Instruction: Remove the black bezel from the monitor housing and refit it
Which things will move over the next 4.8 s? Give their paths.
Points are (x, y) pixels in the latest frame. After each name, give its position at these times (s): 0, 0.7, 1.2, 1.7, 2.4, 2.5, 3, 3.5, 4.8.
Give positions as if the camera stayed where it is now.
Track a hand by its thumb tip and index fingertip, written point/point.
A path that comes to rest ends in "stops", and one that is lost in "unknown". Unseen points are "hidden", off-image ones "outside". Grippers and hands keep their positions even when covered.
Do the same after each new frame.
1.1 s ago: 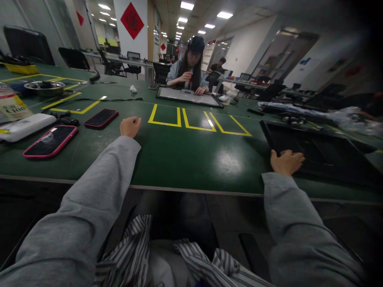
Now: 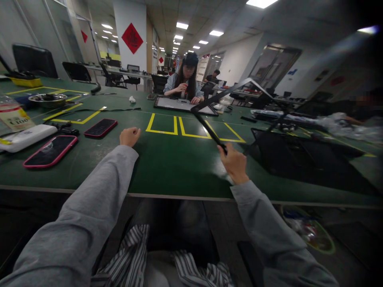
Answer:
black rectangular bezel frame: (241, 116) (190, 138) (187, 136) (180, 134) (185, 135) (186, 134) (182, 133) (184, 132) (181, 125)
left hand: (140, 131)/(135, 137) (160, 136)/(157, 136) (186, 160)/(187, 153) (145, 140)/(148, 138) (157, 144)/(151, 142) (158, 144)/(151, 142) (152, 134)/(143, 130) (149, 132)/(143, 130) (153, 131)/(151, 131)
right hand: (220, 148)/(225, 149) (171, 153)/(175, 148) (201, 140)/(201, 139) (205, 142)/(205, 141) (234, 143)/(232, 142) (231, 144)/(231, 143) (223, 144)/(225, 143) (226, 144)/(228, 144) (220, 138)/(221, 139)

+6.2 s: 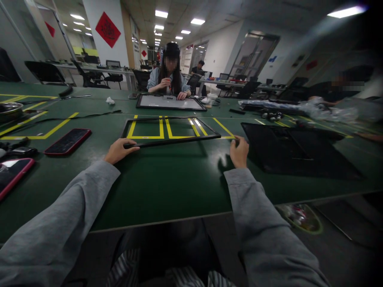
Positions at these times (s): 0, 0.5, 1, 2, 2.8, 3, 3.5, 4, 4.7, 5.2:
black rectangular bezel frame: (169, 131) (168, 129) (167, 126) (183, 119) (174, 131) stops
black monitor housing panel: (296, 149) (294, 149) (292, 149) (202, 140) (176, 137) stops
left hand: (139, 149)/(136, 145) (138, 150)/(135, 147) (137, 150)/(134, 146) (137, 144)/(134, 141) (146, 152)/(143, 147) (148, 154)/(145, 149) (143, 149)/(144, 146) (130, 145)/(129, 140) (131, 146)/(129, 142) (127, 144)/(128, 139)

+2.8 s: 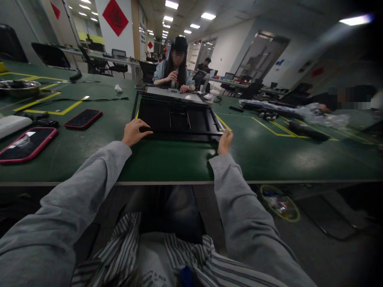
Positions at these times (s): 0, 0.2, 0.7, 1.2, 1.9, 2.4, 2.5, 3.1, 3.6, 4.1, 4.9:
left hand: (152, 132)/(149, 128) (153, 134)/(151, 130) (150, 129)/(150, 127) (138, 126)/(136, 122) (138, 127)/(136, 124) (136, 124)/(136, 121) (136, 125)/(135, 122) (138, 127)/(134, 124) (136, 126)/(136, 122) (138, 126)/(137, 124) (136, 125)/(134, 125)

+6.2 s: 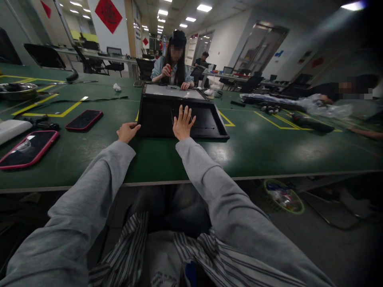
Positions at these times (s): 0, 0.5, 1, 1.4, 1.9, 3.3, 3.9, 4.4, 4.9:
black rectangular bezel frame: (183, 118) (182, 117) (182, 117) (182, 117) (181, 117) (181, 118) (195, 120) (219, 123) (242, 123)
black monitor housing panel: (183, 119) (183, 119) (183, 119) (183, 119) (182, 117) (182, 116) (198, 120) (221, 121) (245, 122)
left hand: (139, 126)/(137, 125) (139, 126)/(136, 124) (139, 126)/(137, 125) (139, 126)/(137, 125) (139, 126)/(135, 122) (141, 121)/(137, 118) (153, 125)/(151, 121) (171, 117)/(173, 124) (136, 118)/(139, 125)
right hand: (175, 119)/(179, 105) (181, 119)/(187, 105) (187, 121)/(193, 106) (200, 123)/(206, 114) (195, 123)/(201, 115) (220, 128)/(223, 125) (174, 132)/(175, 126) (174, 131)/(180, 118) (203, 129)/(209, 121)

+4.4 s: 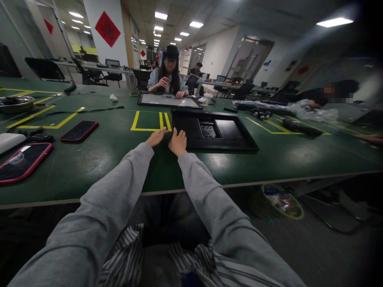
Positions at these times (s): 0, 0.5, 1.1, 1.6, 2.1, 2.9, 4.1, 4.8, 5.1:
black rectangular bezel frame: (212, 131) (234, 131) (261, 138) (263, 137) (252, 124) (168, 133) (165, 132) (166, 128) (165, 126)
black monitor housing panel: (212, 131) (234, 131) (261, 138) stops
left hand: (165, 126)/(168, 132) (131, 127)/(134, 134) (134, 131)/(136, 137) (135, 132)/(138, 137) (136, 131)/(138, 137) (126, 127)/(129, 132) (151, 141)/(152, 139) (158, 151)/(158, 147) (136, 141)/(136, 137)
right hand: (169, 139)/(175, 127) (197, 137)/(203, 129) (224, 141)/(230, 137) (225, 138)/(229, 139) (221, 133)/(225, 134) (174, 154)/(178, 154) (189, 147)/(181, 141) (171, 146)/(171, 140) (188, 137)/(188, 135)

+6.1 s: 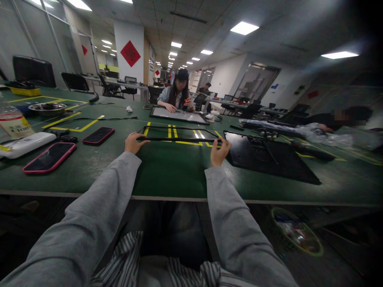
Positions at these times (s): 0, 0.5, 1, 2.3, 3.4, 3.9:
black rectangular bezel frame: (181, 134) (181, 135) (177, 139) stops
left hand: (149, 139)/(146, 137) (152, 140)/(148, 136) (147, 142)/(145, 143) (139, 144)/(140, 142) (153, 151)/(150, 149) (152, 151)/(149, 149)
right hand: (217, 141)/(219, 138) (221, 141)/(220, 143) (214, 152)/(217, 149) (212, 152)/(211, 149) stops

